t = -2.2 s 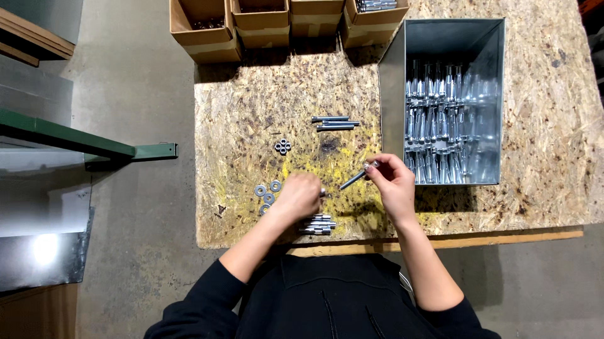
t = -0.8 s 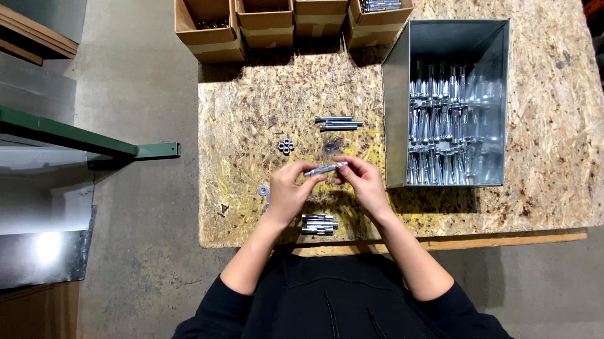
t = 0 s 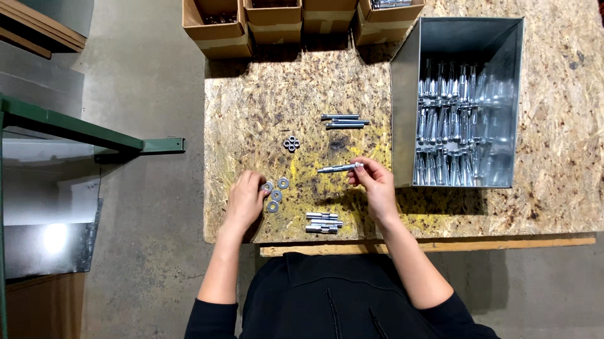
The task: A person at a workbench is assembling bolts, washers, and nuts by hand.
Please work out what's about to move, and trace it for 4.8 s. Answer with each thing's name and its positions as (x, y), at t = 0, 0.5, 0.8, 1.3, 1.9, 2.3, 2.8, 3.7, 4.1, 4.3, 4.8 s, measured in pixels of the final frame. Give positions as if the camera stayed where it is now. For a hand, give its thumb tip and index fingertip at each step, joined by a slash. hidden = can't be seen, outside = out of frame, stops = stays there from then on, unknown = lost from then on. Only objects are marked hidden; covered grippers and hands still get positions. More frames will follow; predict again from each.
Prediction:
steel bolt: (340, 169) (341, 167) (338, 169) (346, 164) (352, 165) (352, 165) (351, 166) (341, 166) (341, 166) (340, 168) (345, 167)
flat steel washer: (267, 187) (287, 168) (314, 168) (330, 163) (338, 164) (338, 165) (337, 165) (328, 164) (328, 164) (325, 166) (331, 165)
steel hex nut: (292, 149) (292, 149) (292, 149) (292, 149) (292, 149) (293, 147) (307, 156) (326, 163) (324, 164) (322, 166) (329, 165)
left hand: (269, 194)/(264, 185) (292, 174)/(289, 169) (306, 169)/(311, 160) (321, 173)/(324, 155) (291, 162)/(289, 148) (293, 155)/(291, 146) (309, 163)/(305, 156) (328, 168)/(328, 154) (326, 171)/(324, 157) (317, 167)/(319, 166) (332, 172)/(333, 157)
right hand: (357, 165)/(353, 160) (358, 165)/(354, 159) (357, 166)/(353, 159) (363, 165)/(359, 158) (370, 167)/(366, 160) (369, 166)/(365, 159) (368, 167)/(364, 160) (361, 168)/(355, 163) (360, 167)/(355, 163) (361, 167)/(355, 163) (365, 167)/(360, 163)

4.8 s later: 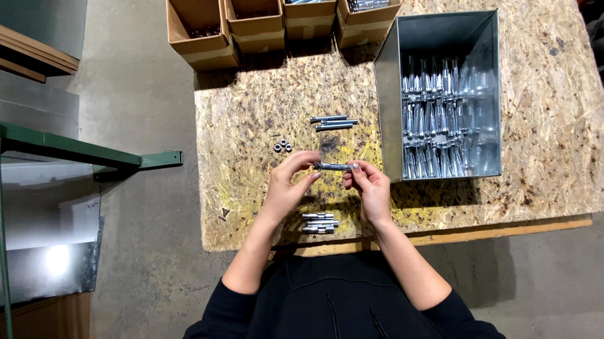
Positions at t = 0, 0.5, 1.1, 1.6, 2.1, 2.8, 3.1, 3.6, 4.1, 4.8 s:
steel bolt: (336, 167) (350, 165) (389, 151) (404, 147) (447, 109) (460, 107) (450, 91) (436, 69) hidden hidden
slotted metal sleeve: (337, 167) (351, 165) (390, 151) (405, 146) (447, 110) (460, 109) (450, 93) (436, 69) hidden hidden
flat steel washer: (322, 166) (334, 165) (371, 149) (392, 143) hidden hidden hidden hidden hidden hidden
steel hex nut: (317, 166) (334, 164) (380, 145) (406, 135) hidden hidden hidden hidden hidden hidden
left hand: (322, 172)/(322, 157) (327, 162)/(328, 165) (365, 148)/(365, 149) (391, 144)/(392, 141) (356, 146)/(363, 139) (343, 149)/(351, 149) (340, 149)/(348, 149) (332, 152)/(339, 152) (300, 158)/(303, 155) (276, 199)/(269, 189)
right hand: (355, 166)/(350, 162) (370, 163)/(365, 159) (413, 149)/(405, 146) (418, 149)/(412, 148) (448, 136)/(451, 80) (458, 110)/(456, 88) (434, 112)/(434, 95) (437, 68)/(439, 50) (438, 51)/(446, 42) (334, 145)/(333, 138)

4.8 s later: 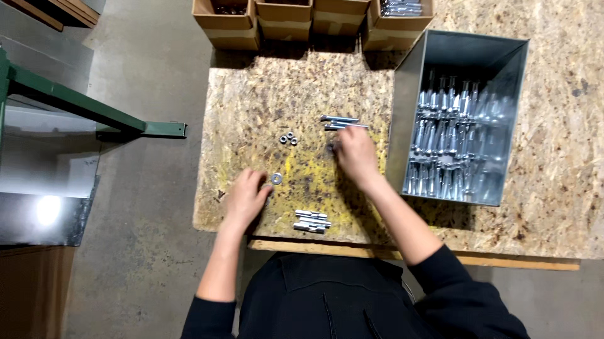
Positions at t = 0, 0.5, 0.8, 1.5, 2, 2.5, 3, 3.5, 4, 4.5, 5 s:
steel bolt: (339, 120) (342, 138) (344, 150) (350, 181) (358, 148) (343, 147) (315, 159) (326, 158) (319, 156) (327, 151) (331, 156)
slotted metal sleeve: (311, 215) (311, 215) (311, 215) (320, 195) (297, 146) (303, 147) (317, 158) (328, 157) (320, 156) (330, 152) (333, 156)
flat steel washer: (277, 178) (277, 178) (277, 178) (277, 178) hidden hidden hidden (277, 178) (296, 153) (314, 150) (317, 154)
left hand: (273, 190)/(267, 178) (289, 183)/(285, 171) (296, 212)/(297, 204) (307, 199)/(309, 194) (295, 147)/(285, 136) (303, 153)/(289, 145) (303, 178)/(294, 150) (282, 185)/(273, 177) (291, 153)/(292, 145) (279, 143)/(279, 132) (296, 148)/(295, 140)
right hand: (340, 146)/(339, 139) (330, 119)/(332, 114) (331, 114)/(334, 109) (354, 181)/(359, 171) (384, 154)/(390, 144) (370, 150)/(374, 140) (333, 157)/(333, 145) (346, 156)/(349, 145) (339, 159)/(343, 150) (345, 156)/(347, 147) (349, 158)/(351, 149)

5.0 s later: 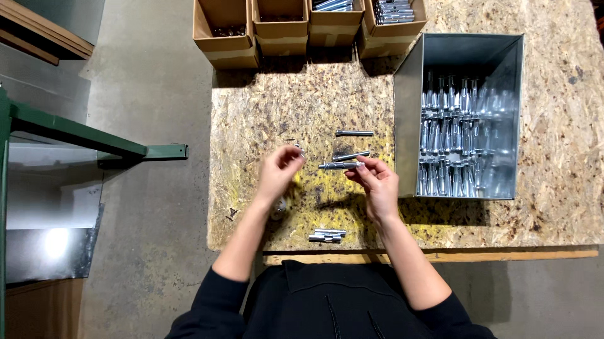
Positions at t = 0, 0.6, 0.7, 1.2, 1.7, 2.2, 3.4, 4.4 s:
steel bolt: (342, 166) (340, 169) (339, 169) (340, 170) (338, 169) (341, 169) (400, 187) (509, 116)
slotted metal sleeve: (343, 166) (342, 169) (341, 169) (342, 170) (340, 170) (342, 169) (401, 188) (508, 119)
flat steel washer: (327, 166) (325, 169) (323, 169) (324, 168) (322, 170) (324, 169) (390, 178) (514, 101)
steel hex nut: (302, 155) (319, 170) (318, 169) (320, 170) (316, 170) (320, 168) (389, 174) (518, 97)
left hand: (305, 161)/(303, 153) (321, 175)/(317, 167) (317, 173)/(316, 167) (318, 178)/(321, 169) (313, 168)/(314, 167) (321, 174)/(321, 159) (395, 174)/(393, 177) (332, 252)/(336, 229)
right hand: (360, 166)/(360, 157) (361, 167)/(361, 157) (360, 168)/(359, 160) (361, 170)/(361, 163) (359, 169)/(359, 162) (362, 167)/(361, 162) (406, 206)/(408, 194) (504, 114)/(508, 89)

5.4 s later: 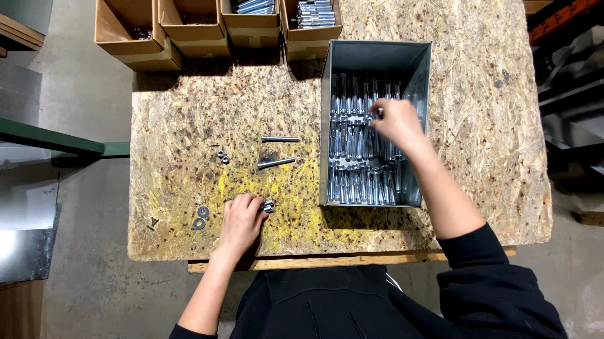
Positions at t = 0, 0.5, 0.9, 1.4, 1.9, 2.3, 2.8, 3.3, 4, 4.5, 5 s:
steel bolt: (276, 163) (276, 163) (276, 163) (277, 165) (279, 168) (270, 167) (253, 176) (263, 181) (266, 173) (277, 170) (277, 170)
slotted metal sleeve: (264, 202) (262, 207) (258, 201) (253, 197) (222, 174) (224, 173) (252, 176) (261, 182) (265, 174) (276, 172) (276, 172)
slotted metal sleeve: (265, 209) (264, 210) (258, 206) (251, 203) (232, 204) stops
flat steel washer: (203, 212) (203, 212) (203, 212) (203, 212) (203, 212) (203, 212) (203, 212) (205, 212) (237, 176) (263, 170) (263, 170)
steel hex nut: (226, 160) (226, 160) (226, 160) (226, 160) (226, 160) (226, 160) (226, 160) (226, 160) (226, 160) (224, 161) (240, 169)
left hand: (265, 216)/(263, 204) (263, 215)/(262, 207) (258, 209)/(258, 203) (257, 203)/(252, 194) (217, 172)/(213, 158) (215, 174)/(210, 165) (196, 189)/(189, 168) (210, 218)/(201, 209) (228, 184)/(234, 167) (224, 166)/(227, 151) (244, 179)/(242, 167)
right hand: (370, 126)/(369, 115) (376, 133)/(378, 114) (323, 152)/(312, 146) (277, 169)/(270, 164) (291, 169)/(295, 156) (284, 169)/(289, 156) (266, 174)/(268, 163) (277, 177)/(276, 168) (281, 176)/(285, 161) (291, 176)/(293, 164) (292, 175)/(295, 162)

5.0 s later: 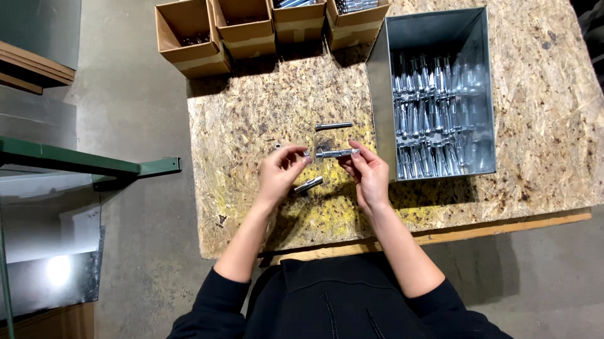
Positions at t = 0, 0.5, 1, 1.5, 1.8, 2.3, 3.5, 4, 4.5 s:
left hand: (312, 163)/(308, 151) (309, 160)/(314, 167) (311, 163)/(311, 157) (313, 160)/(311, 152) (310, 159)/(310, 154) (313, 161)/(312, 154) (308, 158)/(309, 167) stops

